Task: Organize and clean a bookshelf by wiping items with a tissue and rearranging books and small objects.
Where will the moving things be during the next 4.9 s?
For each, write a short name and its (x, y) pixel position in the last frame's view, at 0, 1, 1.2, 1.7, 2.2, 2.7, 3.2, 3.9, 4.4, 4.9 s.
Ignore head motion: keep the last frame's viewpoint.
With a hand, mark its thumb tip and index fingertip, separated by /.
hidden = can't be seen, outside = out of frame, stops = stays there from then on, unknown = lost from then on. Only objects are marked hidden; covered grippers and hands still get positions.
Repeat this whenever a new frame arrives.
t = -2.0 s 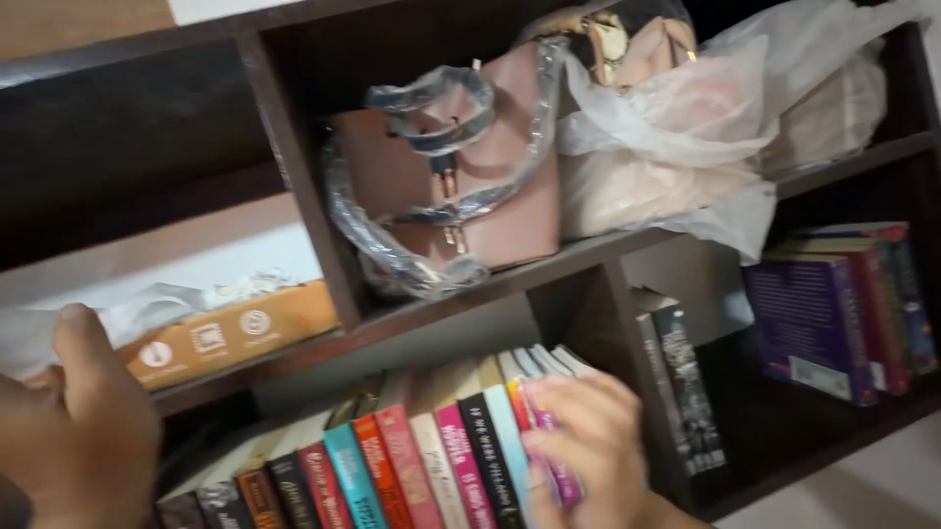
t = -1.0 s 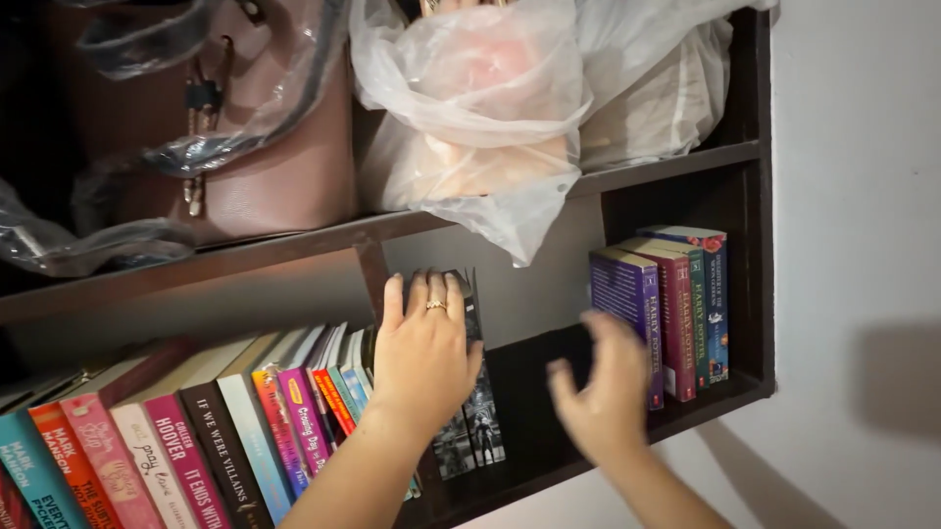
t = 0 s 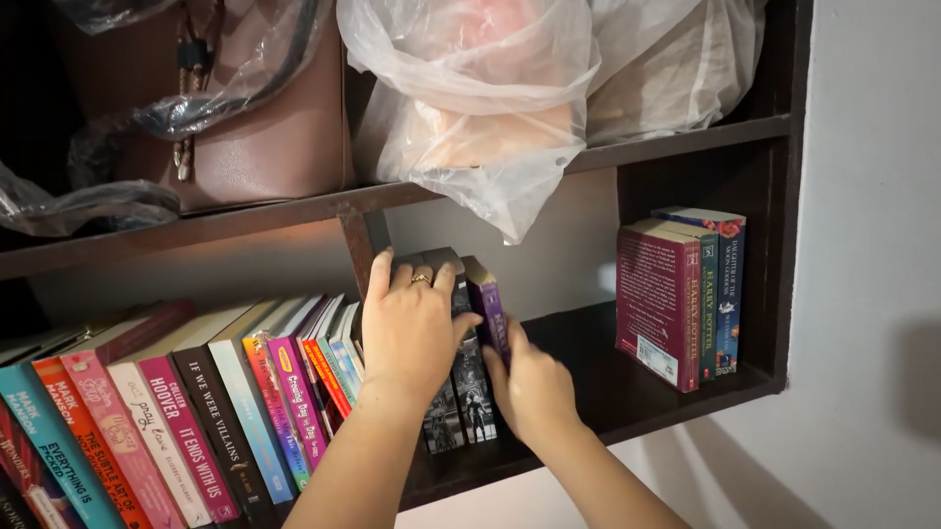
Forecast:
purple Harry Potter book: (490, 313) (490, 335) stops
maroon Harry Potter book: (659, 309) (586, 291) (512, 310) (509, 327) stops
green Harry Potter book: (707, 304) (707, 304) (707, 304) (707, 304) (669, 292) (542, 281) (541, 331) stops
dark blue book with a pink flower: (729, 295) (729, 295) (729, 295) (729, 295) (717, 259) (576, 273) (566, 314) stops
left hand: (478, 320)/(446, 263) (493, 334)/(466, 276) (493, 331)/(466, 279) (514, 325)/(471, 275) (518, 323)/(472, 279) (519, 321)/(473, 282) (515, 350)/(471, 277) (515, 346)/(474, 273) (461, 372)/(471, 248) (464, 356)/(472, 240)
right hand: (487, 351)/(502, 319) (586, 318)/(611, 303) (518, 342)/(535, 318) (555, 347)/(575, 293) (667, 305)/(741, 267) (540, 314)/(600, 278) (535, 375)/(568, 295) (530, 387)/(563, 301) (532, 387)/(563, 317) (535, 379)/(563, 312)

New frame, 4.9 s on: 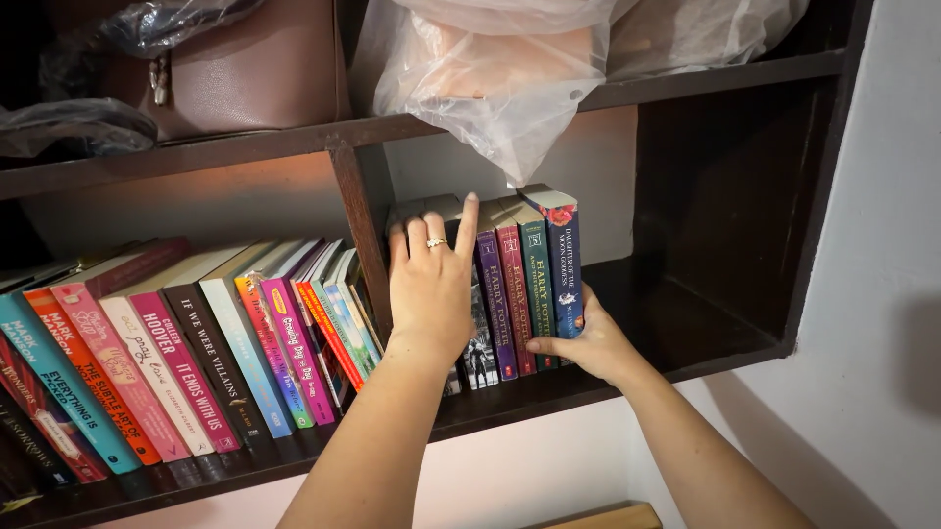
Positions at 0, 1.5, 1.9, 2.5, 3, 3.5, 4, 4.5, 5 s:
green Harry Potter book: (540, 292) (492, 288) stops
dark blue book with a pink flower: (566, 276) (528, 276) stops
thin orange book: (331, 336) (331, 336) (303, 345) (286, 350) (292, 353) (288, 350) (282, 353) (271, 354) (284, 333)
left hand: (453, 318)/(466, 193) (343, 394)/(311, 388) (325, 393)/(293, 394) (338, 401)/(276, 403) (335, 405)/(309, 415) (326, 403)/(314, 400) (331, 401)/(307, 404) (312, 381)/(296, 361) (366, 396)/(294, 356)
right hand: (529, 344)/(564, 276) (337, 320)/(301, 284) (336, 319)/(299, 263) (336, 335)/(289, 272) (326, 320)/(290, 277) (326, 330)/(285, 276) (334, 348)/(276, 272) (337, 305)/(309, 262) (305, 305)/(275, 255)

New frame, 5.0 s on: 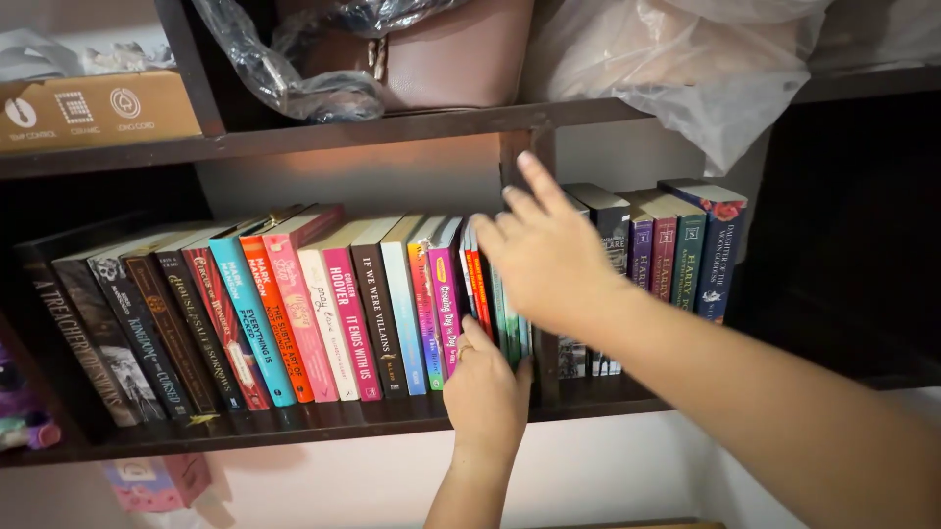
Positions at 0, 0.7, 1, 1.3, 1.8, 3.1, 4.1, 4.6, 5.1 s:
thin orange book: (479, 289) (499, 296) stops
left hand: (529, 360)/(464, 314) (525, 363)/(475, 318) (424, 288)/(414, 262) (395, 320)/(360, 310) (409, 377)/(346, 360) (414, 382)/(372, 387) (429, 381)/(386, 387) (452, 386)/(435, 387) (454, 376)/(469, 365)
right hand: (511, 264)/(486, 216) (518, 295)/(505, 245) (521, 396)/(544, 310) (506, 384)/(569, 326) (478, 347)/(578, 312) (511, 334)/(575, 305) (478, 359)/(558, 281) (465, 374)/(523, 319) (483, 366)/(487, 363)

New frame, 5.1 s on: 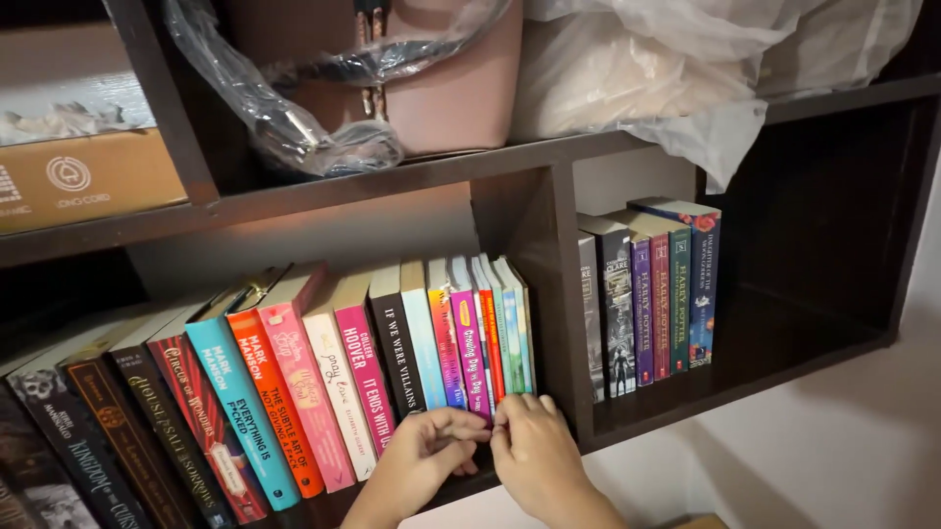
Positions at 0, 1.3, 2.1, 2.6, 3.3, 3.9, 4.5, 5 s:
left hand: (472, 449)/(484, 431) (431, 465)/(435, 437) (204, 503)/(230, 502) (228, 481)/(230, 496) (183, 502)/(173, 523) (177, 498)/outside (283, 476)/(278, 500) (654, 386)/(671, 416)
right hand: (500, 429)/(504, 424) (446, 459)/(448, 446) (436, 453)/(459, 459) (408, 455)/(449, 469) (408, 452)/(448, 472) (405, 454)/(447, 467) (527, 441)/(537, 454) (706, 342)/(705, 320)

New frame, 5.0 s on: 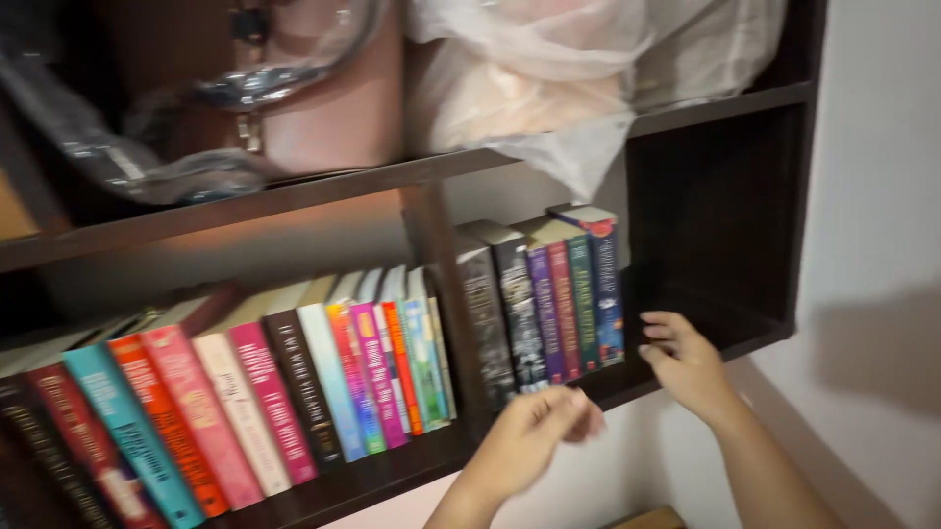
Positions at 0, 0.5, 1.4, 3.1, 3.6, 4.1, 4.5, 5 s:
dark blue book with a pink flower: (607, 292) (607, 292) (607, 292) (607, 292) (607, 292) (619, 301) (609, 308) (612, 317)
purple plush toy: outside outside outside (300, 508) (749, 367) (709, 291) (659, 308) (656, 315)
left hand: (576, 396)/(596, 425) (558, 377)/(561, 379) outside outside/(233, 516) (830, 445)/(707, 313) (675, 391)/(655, 348) (646, 394)/(633, 362) (652, 405)/(646, 388)
right hand: (646, 344)/(646, 322) (642, 318)/(638, 303) outside/(292, 502) outside/(381, 494) (667, 515)/(746, 461) (686, 336)/(749, 276) (646, 366)/(695, 302) (651, 377)/(676, 321)

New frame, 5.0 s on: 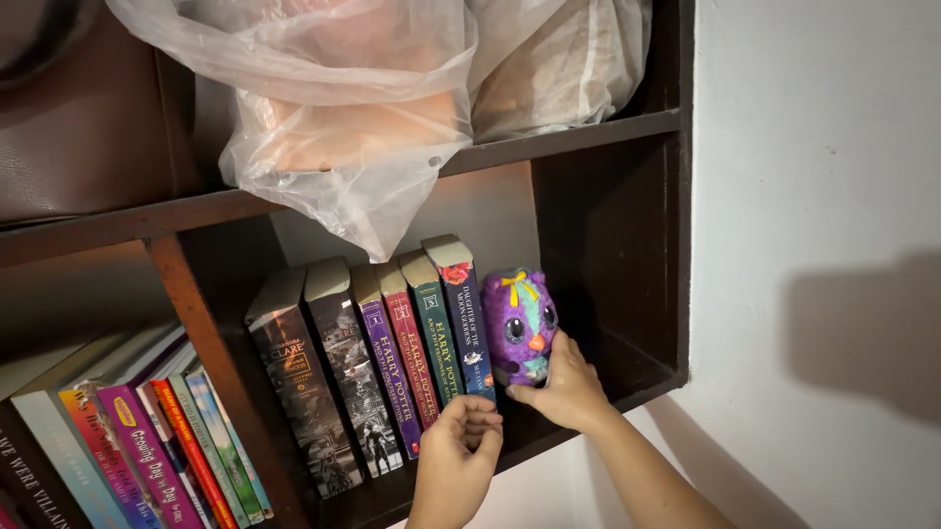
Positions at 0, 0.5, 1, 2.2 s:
left hand: (496, 428)/(495, 409) (494, 429)/(493, 414) (492, 424)/(491, 410) (466, 429)/(467, 420)
right hand: (511, 394)/(545, 334) (500, 397)/(550, 325) (509, 390)/(541, 350) (480, 378)/(507, 340)

